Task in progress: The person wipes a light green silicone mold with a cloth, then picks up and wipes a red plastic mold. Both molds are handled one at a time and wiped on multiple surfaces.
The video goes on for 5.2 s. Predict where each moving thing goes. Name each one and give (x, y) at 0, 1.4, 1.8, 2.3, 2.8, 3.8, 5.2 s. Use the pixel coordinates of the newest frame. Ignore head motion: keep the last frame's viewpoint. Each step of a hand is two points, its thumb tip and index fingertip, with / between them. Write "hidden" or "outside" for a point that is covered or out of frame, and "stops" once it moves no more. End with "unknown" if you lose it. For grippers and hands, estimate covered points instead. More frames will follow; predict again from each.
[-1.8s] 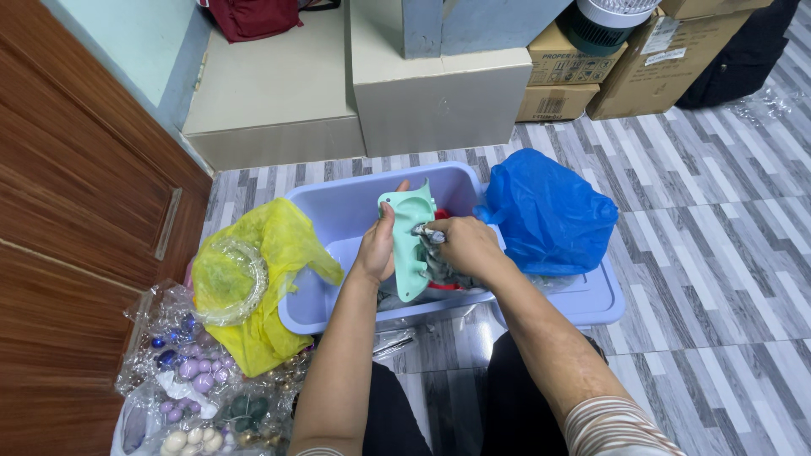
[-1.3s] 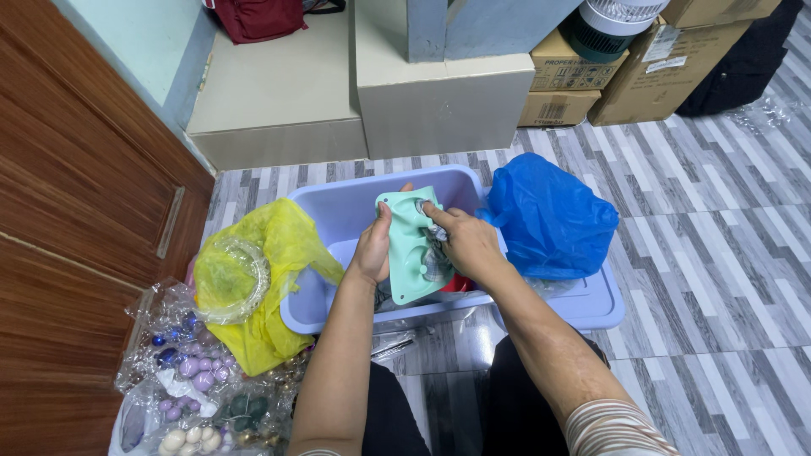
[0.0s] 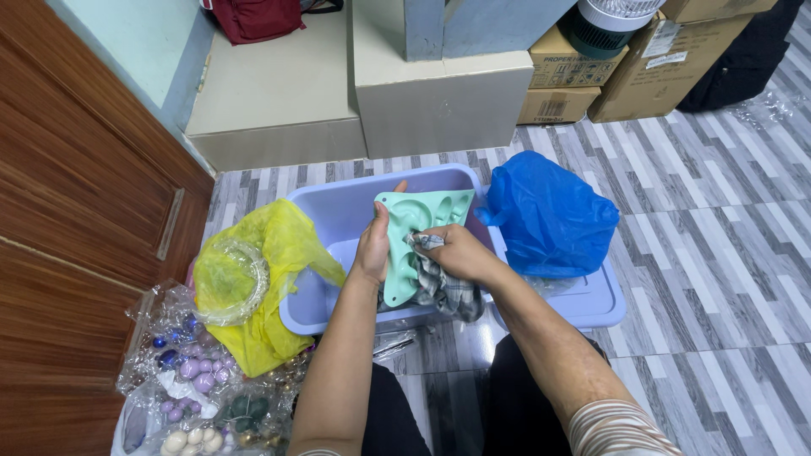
light green silicone donut mold: (413, 234) (419, 240) (447, 202) (451, 195) (389, 207) (438, 253) (424, 239)
gray checkered cloth: (447, 284) (466, 256) (458, 236) (455, 224) (414, 291) (475, 265) (482, 227)
left hand: (376, 200)/(406, 184) (400, 218)/(388, 218) (400, 205)/(388, 211) (448, 227)/(435, 210) (376, 200)/(387, 192) (426, 220)/(453, 225) (402, 212)/(418, 214)
right hand: (415, 247)/(411, 245) (446, 219)/(452, 219) (457, 197)/(460, 189) (462, 192)/(468, 186) (397, 255)/(391, 232) (463, 187)/(463, 185) (509, 171)/(506, 173)

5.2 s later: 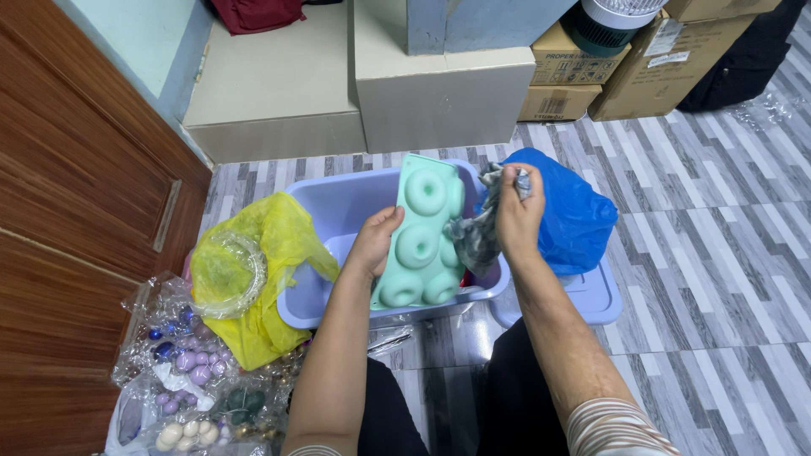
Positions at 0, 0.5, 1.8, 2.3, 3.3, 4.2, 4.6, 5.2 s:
light green silicone donut mold: (422, 237) (411, 243) (414, 214) (403, 213) (404, 214) (409, 215) (396, 218) (404, 240)
gray checkered cloth: (480, 225) (417, 218) (414, 241) (412, 275) (407, 251) (412, 293) (408, 299) (475, 273)
left hand: (400, 210)/(416, 211) (389, 208)/(405, 202) (394, 203)/(409, 200) (379, 198)/(396, 195) (380, 199)/(397, 197) (380, 200)/(396, 192) (366, 199)/(381, 189) (353, 195)/(376, 183)
right hand: (509, 169)/(506, 171) (429, 252)/(404, 223) (420, 253)/(406, 237) (425, 280)/(402, 267) (417, 268)/(397, 250) (421, 251)/(407, 229) (424, 280)/(400, 261) (436, 225)/(443, 232)

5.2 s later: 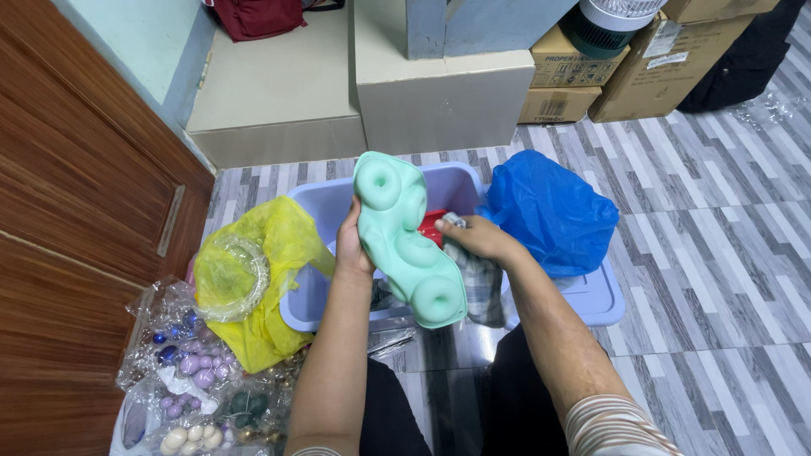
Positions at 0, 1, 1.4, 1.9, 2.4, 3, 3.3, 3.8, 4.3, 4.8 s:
light green silicone donut mold: (405, 241) (461, 185) (454, 185) (437, 191) (428, 200) (360, 184) (432, 184) (414, 203) (310, 241) (126, 239)
gray checkered cloth: (476, 274) (475, 224) (450, 223) (435, 224) (450, 229) (439, 266) (447, 260) (440, 247) (423, 215) (373, 242)
left hand: (355, 196)/(377, 184) (394, 204)/(399, 205) (452, 242)/(448, 250) (391, 198)/(393, 208) (390, 199)/(398, 205) (362, 198)/(372, 189) (403, 215)/(412, 202) (419, 206)/(431, 197) (293, 213)/(287, 195) (175, 248)/(160, 243)
right hand: (437, 225)/(444, 233) (473, 184)/(464, 177) (453, 198)/(455, 180) (442, 209)/(448, 191) (427, 221)/(434, 208) (427, 221)/(434, 207) (418, 245)/(408, 202) (453, 196)/(448, 185) (430, 189)/(427, 179) (382, 207)/(375, 198)

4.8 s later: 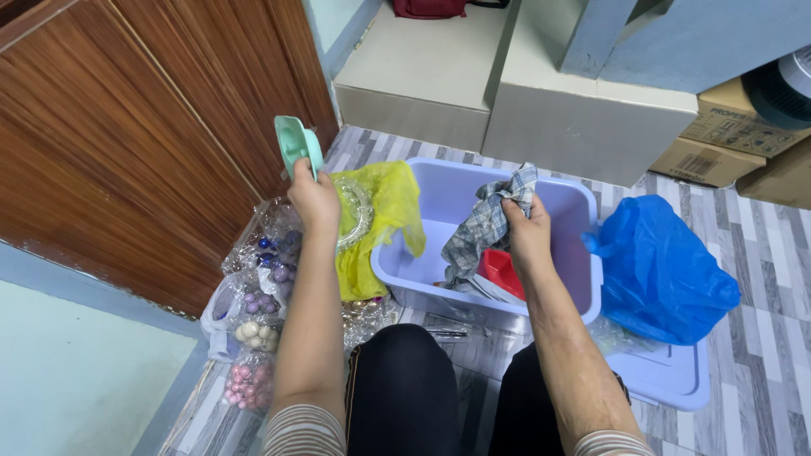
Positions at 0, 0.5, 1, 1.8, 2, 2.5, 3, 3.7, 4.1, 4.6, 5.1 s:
light green silicone donut mold: (299, 147) (306, 152) (342, 187) (349, 198) stops
gray checkered cloth: (484, 228) (472, 222) (479, 216) (505, 210) (528, 209) (586, 214) (581, 212) (593, 224) (603, 256) (545, 294) (607, 207)
large red mold: (499, 270) (499, 270) (499, 270) (499, 270) (499, 270) (499, 270) (535, 235) (550, 222) (565, 212) (652, 224) (614, 222)
left hand: (321, 170)/(312, 161) (314, 170)/(313, 166) (354, 177)/(352, 173) (394, 200)/(384, 178) (419, 197)/(412, 171) (490, 231)/(483, 226) (499, 267)/(489, 264) (492, 220)/(494, 222) (478, 196)/(485, 195) (484, 223)/(498, 220) (471, 194)/(474, 198)
right hand: (506, 200)/(503, 190) (487, 201)/(484, 191) (497, 196)/(495, 187) (521, 196)/(520, 185) (545, 193)/(548, 182) (599, 204)/(614, 190) (597, 203)/(606, 191) (619, 206)/(623, 196) (621, 226)/(631, 224) (602, 217)/(572, 224) (587, 220)/(589, 201)

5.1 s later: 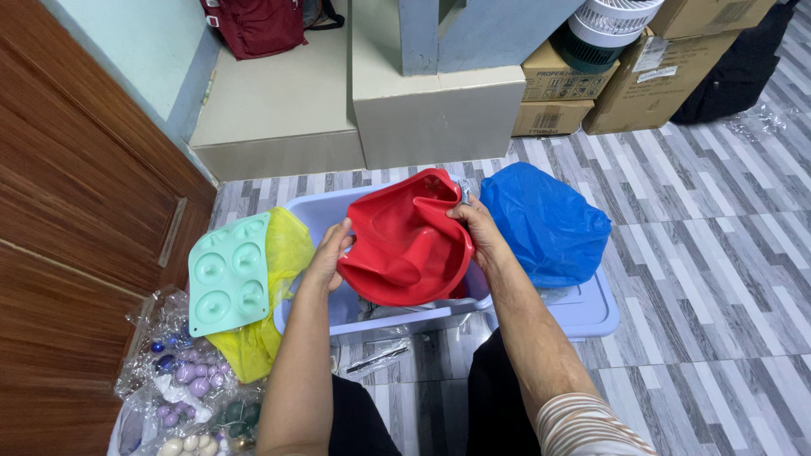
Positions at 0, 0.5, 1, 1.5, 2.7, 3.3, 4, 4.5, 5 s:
gray checkered cloth: (464, 193) (429, 211) (422, 219) (455, 209) (694, 201) (652, 205) (458, 210) (381, 222) (350, 243)
large red mold: (405, 241) (393, 258) (396, 262) (419, 247) (632, 195) (566, 199) (408, 245) (337, 262) (300, 262)
small gold ornament: hidden hidden hidden (400, 225) (465, 240) (464, 241) (378, 238) (296, 264) hidden
left hand: (344, 223)/(353, 224) (386, 240)/(384, 220) (389, 224)/(392, 219) (402, 233)/(405, 226) (458, 249)/(458, 239) (456, 244)/(459, 240) (372, 246)/(372, 241) (291, 269)/(292, 267) (285, 271)/(286, 272)
right hand: (451, 210)/(449, 192) (424, 233)/(414, 210) (417, 242)/(404, 221) (447, 229)/(439, 197) (655, 203)/(687, 179) (613, 214)/(632, 183) (447, 219)/(453, 186) (380, 232)/(377, 203) (357, 256)/(334, 215)

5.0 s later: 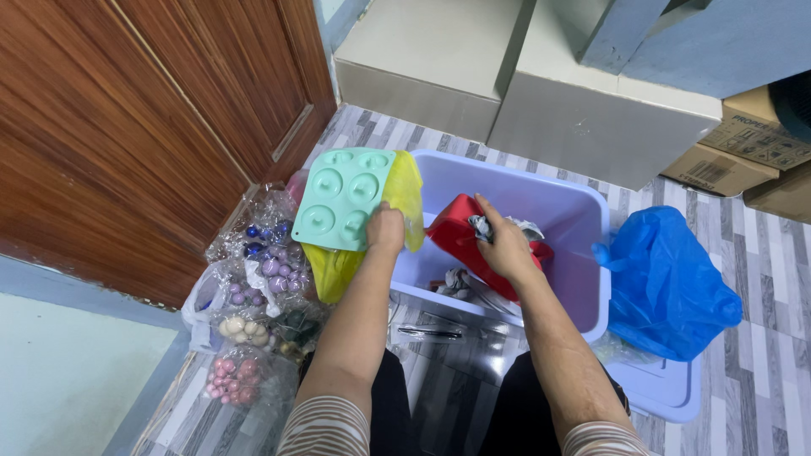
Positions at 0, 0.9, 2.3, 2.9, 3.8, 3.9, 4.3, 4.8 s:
light green silicone donut mold: (343, 198) (326, 196) (262, 256) stops
gray checkered cloth: (484, 227) (494, 221) (503, 211) (504, 214) (465, 238) (465, 237) (494, 222) (512, 162)
large red mold: (470, 241) (467, 238) (472, 233) (486, 239) (433, 263) (433, 263) (441, 251) (460, 218)
yellow plastic bag: (393, 204) (393, 204) (393, 204) (368, 215) (369, 208) (368, 208) (372, 205) (355, 201)
left hand: (395, 219)/(394, 220) (358, 181)/(352, 179) (327, 201)/(322, 196) (400, 219)/(395, 220) (390, 195)/(385, 194) (392, 198)/(388, 197) (379, 199)/(374, 196) (405, 200)/(400, 193)
right hand: (485, 243)/(481, 193) (493, 240)/(492, 191) (501, 227)/(498, 186) (498, 228)/(495, 186) (405, 243)/(423, 238) (401, 242)/(423, 239) (437, 213)/(448, 219) (449, 174)/(456, 165)

